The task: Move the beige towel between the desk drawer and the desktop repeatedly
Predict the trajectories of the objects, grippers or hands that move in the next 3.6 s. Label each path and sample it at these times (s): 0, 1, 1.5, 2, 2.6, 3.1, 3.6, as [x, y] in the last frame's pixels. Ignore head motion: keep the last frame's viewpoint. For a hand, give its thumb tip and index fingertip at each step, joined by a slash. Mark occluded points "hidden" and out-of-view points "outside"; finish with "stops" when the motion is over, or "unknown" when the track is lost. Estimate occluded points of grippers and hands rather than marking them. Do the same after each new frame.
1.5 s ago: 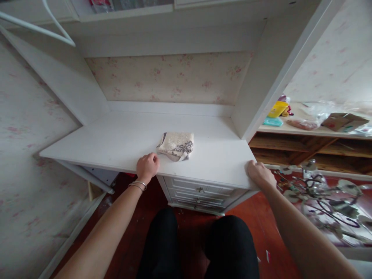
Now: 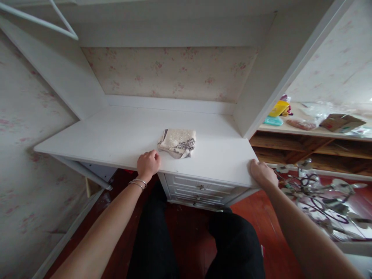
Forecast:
left hand: [156, 156]/[157, 157] [157, 156]/[157, 158] [158, 156]/[158, 153] [174, 149]/[183, 139] [176, 148]/[182, 140] stops
right hand: [254, 161]/[257, 167] [255, 160]/[257, 168] [255, 161]/[257, 168] [254, 161]/[256, 168] [232, 194]/[231, 196] [201, 187]/[198, 188] [200, 192]/[199, 196]

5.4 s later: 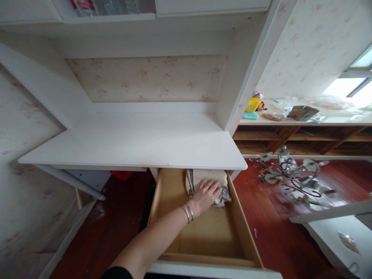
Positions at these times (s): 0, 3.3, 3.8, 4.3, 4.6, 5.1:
beige patterned towel: [208, 186] [218, 191] [223, 214] [215, 240] [194, 242] [185, 221]
left hand: [214, 195]/[221, 190] [223, 184]/[225, 176] [226, 223]/[229, 224] [212, 244]/[220, 248] [186, 246]/[194, 249] [178, 223]/[186, 226]

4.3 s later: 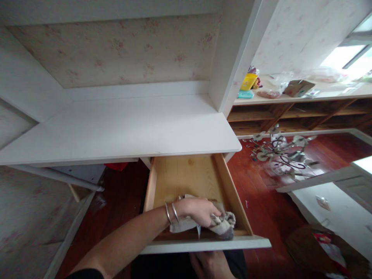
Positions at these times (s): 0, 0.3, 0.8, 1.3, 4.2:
beige patterned towel: [209, 221] [189, 226] [178, 209] [156, 211] [225, 164]
left hand: [207, 226]/[215, 228] [181, 231]/[189, 232] [171, 211]/[180, 213] [147, 218]/[151, 222] [229, 171]/[233, 167]

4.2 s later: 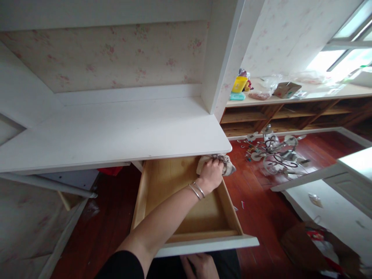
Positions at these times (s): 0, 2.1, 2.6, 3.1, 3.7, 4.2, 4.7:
beige patterned towel: [216, 165] [147, 172] [108, 182] [126, 198] [143, 211] [153, 181] [147, 170]
white-fronted wooden top drawer: [186, 205] hidden [186, 197] [183, 172] [177, 168] stops
left hand: [219, 172]/[224, 169] [153, 171]/[157, 171] [95, 184]/[92, 173] unknown

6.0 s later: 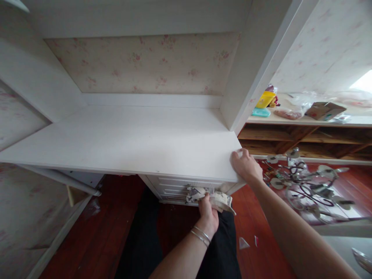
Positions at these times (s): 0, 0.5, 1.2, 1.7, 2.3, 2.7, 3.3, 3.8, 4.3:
beige patterned towel: [210, 198] [176, 195] [160, 187] [201, 194] [218, 200] [194, 198] [163, 189] [99, 181] [156, 142]
left hand: [207, 192]/[207, 189] [174, 189]/[172, 186] [155, 184]/[154, 176] [197, 188]/[197, 179] [211, 194]/[213, 190] [192, 194]/[193, 191] [159, 187]/[158, 179] [114, 182]/[105, 177] [157, 151]/[165, 143]

